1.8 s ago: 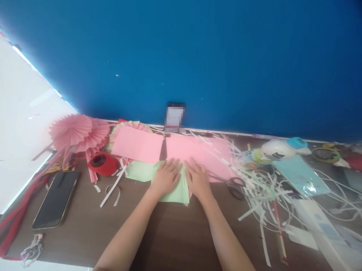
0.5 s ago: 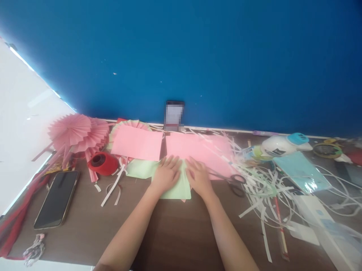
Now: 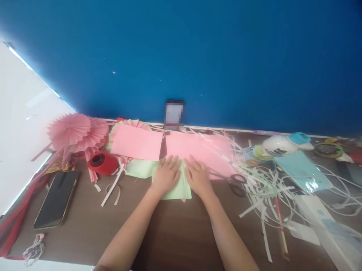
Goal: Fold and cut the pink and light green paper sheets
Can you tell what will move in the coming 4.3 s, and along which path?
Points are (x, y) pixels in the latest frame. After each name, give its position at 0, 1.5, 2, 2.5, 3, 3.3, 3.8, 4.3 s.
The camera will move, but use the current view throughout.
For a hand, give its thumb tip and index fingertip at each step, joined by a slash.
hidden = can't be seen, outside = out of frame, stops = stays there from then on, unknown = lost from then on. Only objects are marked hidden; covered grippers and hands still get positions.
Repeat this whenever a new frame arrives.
folded light green paper sheet: (176, 183) (184, 176) (182, 171) stops
left hand: (179, 171)/(182, 160) (173, 158)/(162, 144) (170, 156)/(169, 160) (169, 156)/(168, 162) (169, 155)/(167, 162) (169, 155)/(167, 162) (168, 155)/(167, 161) (169, 156)/(164, 164)
right hand: (188, 168)/(184, 160) (199, 159)/(197, 159) stops

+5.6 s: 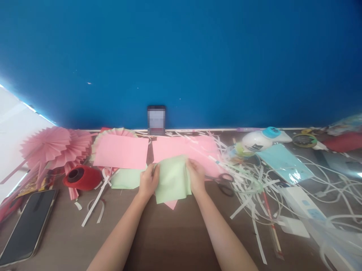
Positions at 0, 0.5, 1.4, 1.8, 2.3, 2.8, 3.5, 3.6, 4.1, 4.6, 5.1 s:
folded light green paper sheet: (173, 178) (172, 178) (172, 178) (174, 178) (169, 172) (169, 168) (176, 169) (176, 165) (166, 158) (160, 155) (169, 153)
black-handled scissors: (218, 179) (218, 179) (218, 179) (218, 179) (218, 179) (218, 179) (218, 179) (218, 179) (216, 179) (209, 163) (203, 163)
left hand: (157, 167)/(158, 168) (158, 167)/(158, 168) (158, 168)/(159, 169) (159, 171)/(160, 170) (151, 163)/(151, 167) (145, 160)/(152, 163) (156, 172)/(166, 165) (166, 180)/(169, 166) (161, 166)/(159, 160) (155, 164)/(153, 156) (160, 165)/(164, 161)
right hand: (187, 160)/(184, 161) (187, 160)/(184, 163) (186, 160)/(184, 162) (188, 159)/(184, 161) (184, 162)/(184, 161) (189, 161)/(189, 159) (198, 163)/(199, 164) (196, 165)/(197, 165) (230, 186)/(222, 181) (209, 175)/(209, 171) (189, 165)/(194, 165)

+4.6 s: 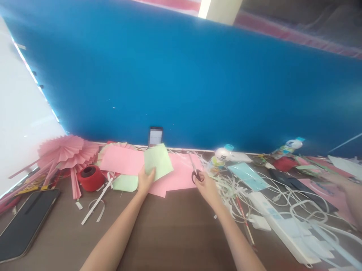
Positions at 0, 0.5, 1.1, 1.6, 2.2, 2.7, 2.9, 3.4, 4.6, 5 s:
folded light green paper sheet: (158, 162) (165, 160) (155, 155) stops
black-handled scissors: (195, 171) (191, 171) (178, 175) (178, 175) stops
left hand: (155, 168)/(152, 163) (160, 168)/(161, 166) (152, 165)/(153, 166) (154, 166)/(155, 168) stops
right hand: (195, 177)/(195, 176) (181, 170)/(184, 172) (176, 178)/(183, 182) unknown

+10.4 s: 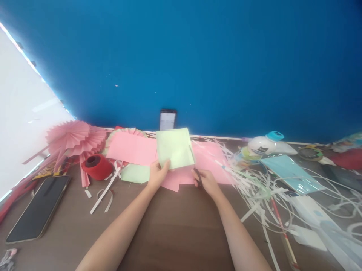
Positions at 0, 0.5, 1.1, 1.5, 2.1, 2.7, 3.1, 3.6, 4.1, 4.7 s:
folded light green paper sheet: (174, 148) (174, 149) (175, 149) (176, 150) (176, 151) (177, 152) (178, 152) (180, 154) (181, 155) (182, 157)
left hand: (170, 160)/(172, 162) (170, 160)/(172, 162) (170, 160)/(172, 163) (172, 161)/(173, 164) (172, 162)/(174, 165) (174, 164)/(175, 166) (174, 164)/(175, 166) (175, 165)/(176, 169) (176, 166)/(177, 167) (176, 168)/(177, 169)

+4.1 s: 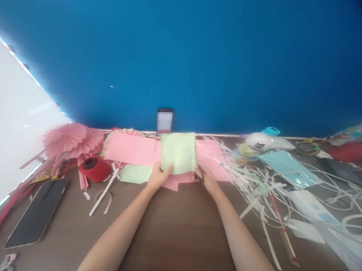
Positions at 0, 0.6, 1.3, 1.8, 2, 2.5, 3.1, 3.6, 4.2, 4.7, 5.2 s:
folded light green paper sheet: (178, 154) (180, 156) (180, 156) (181, 157) (179, 155) (166, 147) (161, 143) (165, 145) (167, 146) stops
black-handled scissors: (197, 165) (198, 164) (197, 164) (198, 163) (201, 160) (221, 161) (196, 168) (190, 169) stops
left hand: (173, 165)/(175, 166) (174, 167)/(175, 168) (174, 167)/(175, 171) (175, 168)/(176, 173) (173, 165)/(174, 168) (165, 159)/(165, 157) (162, 156)/(162, 155) (164, 157)/(164, 154) stops
right hand: (194, 166)/(193, 176) (194, 166)/(194, 176) (192, 166)/(194, 176) (193, 165)/(193, 176) (198, 162)/(195, 173) (229, 160)/(210, 166) (195, 170)/(200, 181) (188, 174)/(194, 186) (189, 171)/(195, 183) (187, 172)/(194, 183) (190, 170)/(192, 183)

